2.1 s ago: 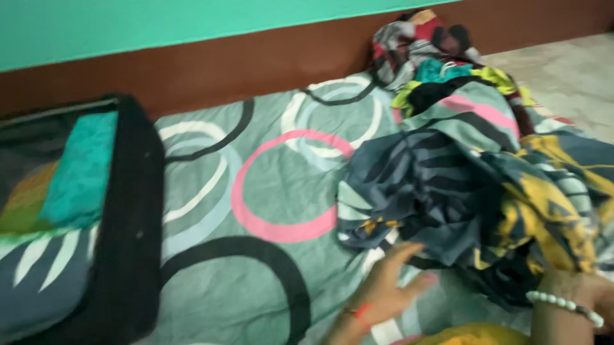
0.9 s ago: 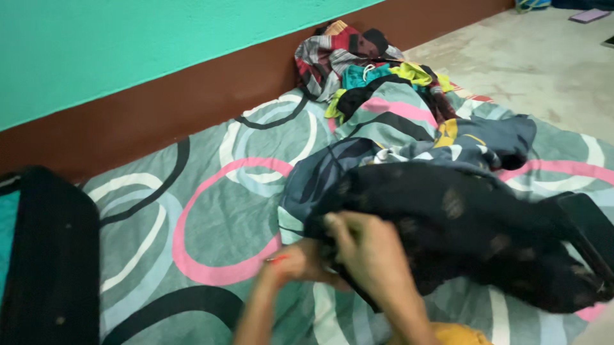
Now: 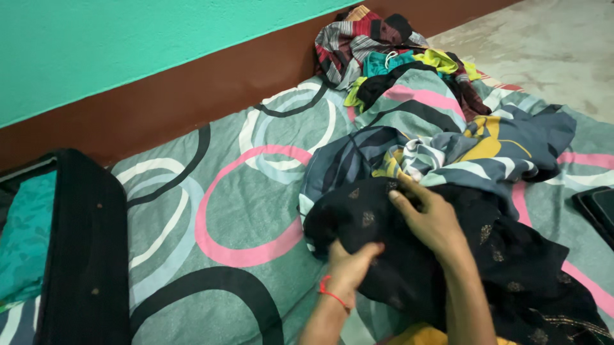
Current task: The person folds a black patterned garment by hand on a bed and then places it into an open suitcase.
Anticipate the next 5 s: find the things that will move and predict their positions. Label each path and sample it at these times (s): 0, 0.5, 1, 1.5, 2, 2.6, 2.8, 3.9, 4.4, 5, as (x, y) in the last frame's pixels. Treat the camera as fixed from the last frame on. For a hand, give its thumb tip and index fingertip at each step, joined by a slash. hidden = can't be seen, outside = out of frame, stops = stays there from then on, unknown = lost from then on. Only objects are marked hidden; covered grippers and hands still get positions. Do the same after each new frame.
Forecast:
black garment with gold motifs: (432, 254) (294, 174) (246, 227) (286, 261) (243, 285) (277, 281) (266, 266) (248, 292) (234, 283) (220, 231)
left hand: (383, 242)/(369, 228) (224, 152)/(265, 148) (150, 210)/(193, 207) (228, 302)/(210, 312) (186, 306)/(217, 291) (192, 295)/(200, 301) (154, 299)/(164, 283) (255, 324)/(231, 287) (157, 237)/(140, 239) (235, 329)/(216, 321)
right hand: (395, 194)/(404, 174) (408, 208)/(432, 173) (321, 255)/(335, 199) (279, 299)/(301, 248) (280, 337)/(294, 331) (330, 251)/(319, 249) (344, 229)/(326, 235) (265, 303)/(268, 255) (284, 245)/(287, 228) (290, 288)/(293, 227)

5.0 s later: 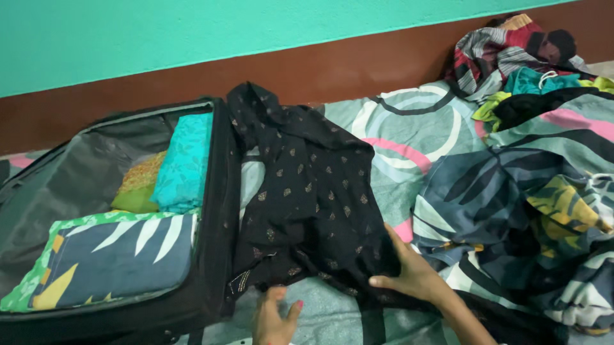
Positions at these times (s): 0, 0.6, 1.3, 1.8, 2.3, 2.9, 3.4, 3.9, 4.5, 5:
black garment with gold motifs: (312, 206) (312, 198) (322, 233) (323, 232) (332, 229) (331, 235) (332, 235) (330, 237) (325, 231) (325, 232)
left hand: (300, 303)/(282, 290) (248, 261)/(265, 256) (281, 320)/(272, 301) (331, 301)/(312, 251) (254, 254)/(254, 242) (314, 314)/(306, 308) (308, 313)/(317, 298) (279, 253)/(266, 267) (304, 250)/(292, 253) (342, 264)/(343, 267)
right hand: (374, 283)/(387, 221) (390, 254)/(387, 240) (415, 331)/(418, 313) (387, 253)/(377, 238) (419, 227)/(413, 214) (433, 282)/(414, 229) (404, 281)/(374, 246) (406, 257)/(414, 264) (391, 237)/(406, 226) (353, 278)/(359, 255)

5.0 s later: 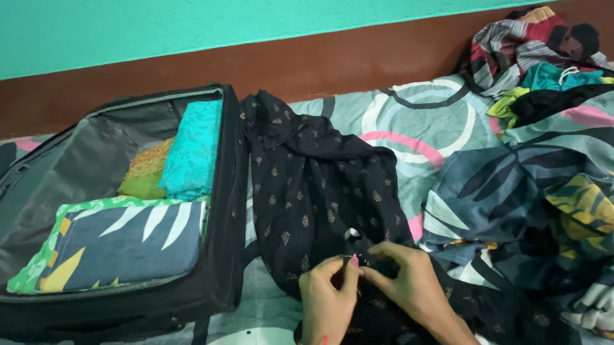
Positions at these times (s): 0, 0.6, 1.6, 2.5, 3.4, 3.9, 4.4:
black garment with gold motifs: (336, 225) (336, 226) (335, 226) (303, 213) (296, 224) stops
left hand: (354, 258)/(355, 261) (350, 262)/(344, 264) (319, 241)/(317, 264) (191, 240)/(173, 246) (201, 228)/(162, 221) (192, 249)/(160, 232) (192, 249)/(158, 233)
right hand: (364, 273)/(370, 250) (358, 276)/(359, 257) (361, 288)/(357, 254) (407, 247)/(395, 221) (364, 287)/(370, 273) (431, 232)/(425, 211) (434, 249)/(419, 225)

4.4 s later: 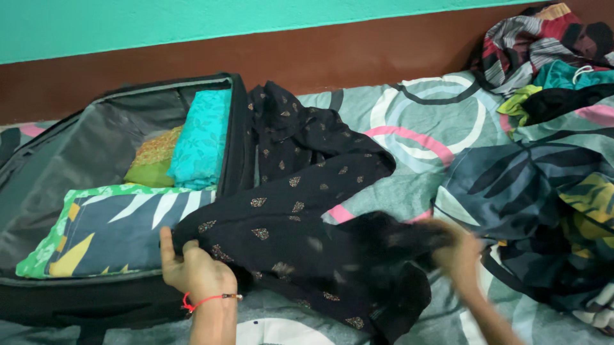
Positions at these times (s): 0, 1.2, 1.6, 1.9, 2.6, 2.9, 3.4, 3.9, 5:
black garment with gold motifs: (307, 220) (300, 223) (303, 218) (313, 206) (324, 227) (325, 227) (348, 223) (355, 210) (384, 208)
left hand: (198, 241)/(164, 225) (198, 237)/(165, 222) (196, 238)/(163, 222) (169, 241)/(133, 226) (261, 209)/(254, 178) (440, 314)/(430, 264) (359, 278)/(352, 249) (343, 256)/(339, 238) (305, 245)/(304, 223)
right hand: (440, 250)/(426, 225) (380, 330)/(361, 319) (423, 254)/(421, 244) (469, 270)/(468, 258) (372, 297)/(376, 255) (381, 274)/(389, 256) (437, 223)/(405, 224) (453, 207)/(407, 201) (515, 194)/(479, 185)

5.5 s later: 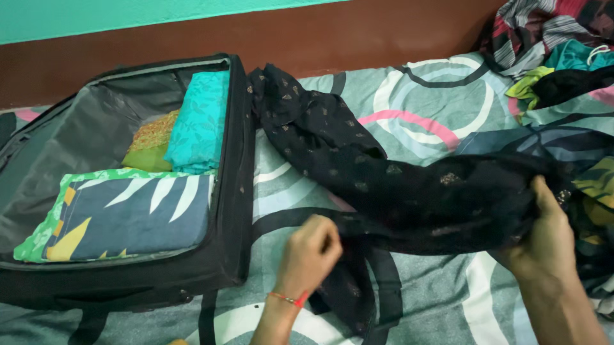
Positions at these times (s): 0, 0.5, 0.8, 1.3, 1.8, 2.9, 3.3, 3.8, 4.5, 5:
black garment with gold motifs: (389, 196) (392, 199) (394, 196) (392, 200) (334, 201) (337, 223) (353, 229) (350, 226) (343, 233) (357, 237)
left hand: (332, 235)/(330, 234) (368, 286)/(370, 292) (336, 240)/(338, 230) (370, 279)/(361, 271) (250, 223)/(238, 203) (329, 238)/(306, 215) (345, 272)/(310, 243) (316, 235)/(313, 229) (319, 252)/(304, 246) (351, 274)/(349, 283)
right hand: (541, 178)/(503, 170) (541, 189)/(502, 176) (541, 185)/(504, 177) (541, 189)/(509, 179) (460, 272)/(452, 248) (389, 267)/(381, 257) (458, 276)/(468, 274) (403, 243)/(421, 237) (395, 248)/(400, 240) (444, 260)/(454, 271)

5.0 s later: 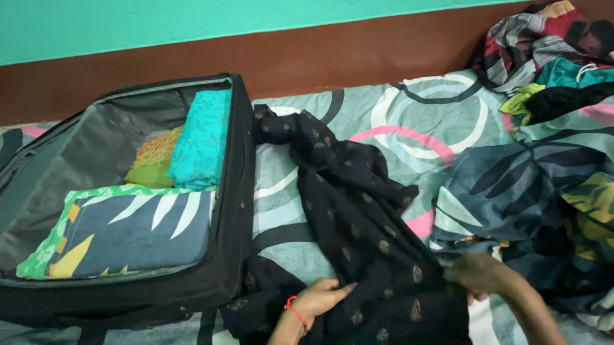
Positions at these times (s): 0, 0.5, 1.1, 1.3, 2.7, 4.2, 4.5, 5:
black garment with gold motifs: (360, 249) (361, 251) (355, 251) (354, 256) (360, 254) (360, 250) (360, 254) (364, 262)
left hand: (354, 287)/(352, 296) (317, 244)/(328, 251) (316, 259)/(315, 255) (326, 263)/(307, 285) (319, 276)/(332, 262) (280, 240)/(284, 226) (262, 228)/(270, 221) (289, 231)/(294, 223)
right hand: (447, 274)/(457, 285) (423, 235)/(412, 242) (432, 269)/(442, 272) (419, 282)/(427, 275) (454, 233)/(417, 235) (473, 220)/(454, 225) (466, 237)/(448, 223) (472, 239)/(457, 233)

